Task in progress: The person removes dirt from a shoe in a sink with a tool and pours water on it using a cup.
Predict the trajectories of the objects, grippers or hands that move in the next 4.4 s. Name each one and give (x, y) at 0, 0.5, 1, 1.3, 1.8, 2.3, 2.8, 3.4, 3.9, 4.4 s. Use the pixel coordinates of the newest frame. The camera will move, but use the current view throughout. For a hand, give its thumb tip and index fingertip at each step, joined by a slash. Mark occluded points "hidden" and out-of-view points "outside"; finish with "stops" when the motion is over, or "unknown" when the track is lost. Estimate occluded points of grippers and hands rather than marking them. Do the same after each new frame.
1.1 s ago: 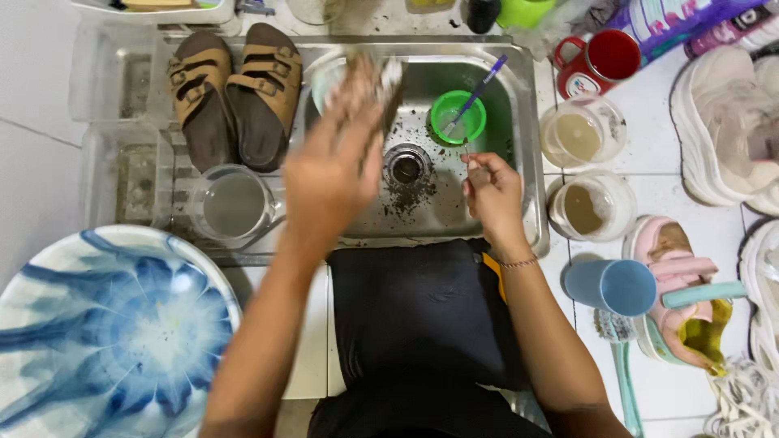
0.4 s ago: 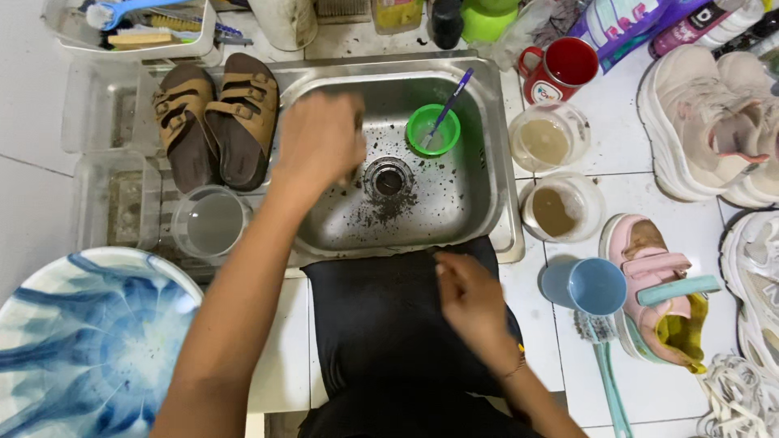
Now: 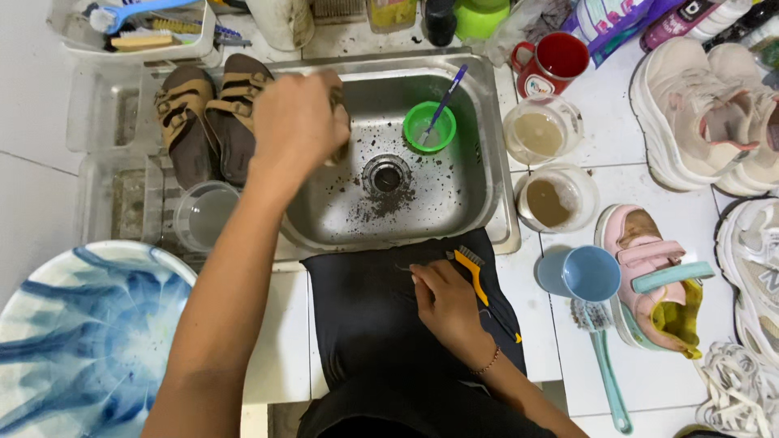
small shoe with muddy sole: (337, 122) (335, 202) (335, 215) (335, 213) (331, 217) (336, 203) (365, 197) (302, 156) (225, 139) (254, 155)
blue plastic cup: (581, 273) (581, 273) (520, 229) (122, 318) (124, 370) (287, 154) (386, 156) (369, 108) (332, 99) (430, 164)
thin metal pick tool: (410, 271) (437, 290) stops
left hand: (331, 109)/(331, 102) (329, 190)/(322, 191) (315, 224)/(305, 213) (313, 221)/(306, 210) (313, 222)/(299, 214) (302, 186)/(291, 177) (350, 151)/(354, 151) (292, 150)/(278, 119) (205, 133)/(161, 99) (241, 151)/(211, 115)
right hand: (418, 277)/(411, 268) (503, 294)/(601, 310) (476, 244)/(556, 212) (161, 309)/(74, 344) (167, 377)/(84, 347) (299, 213)/(258, 112) (385, 195)/(381, 120) (363, 149)/(369, 66) (334, 131)/(330, 68) (413, 204)/(398, 174)

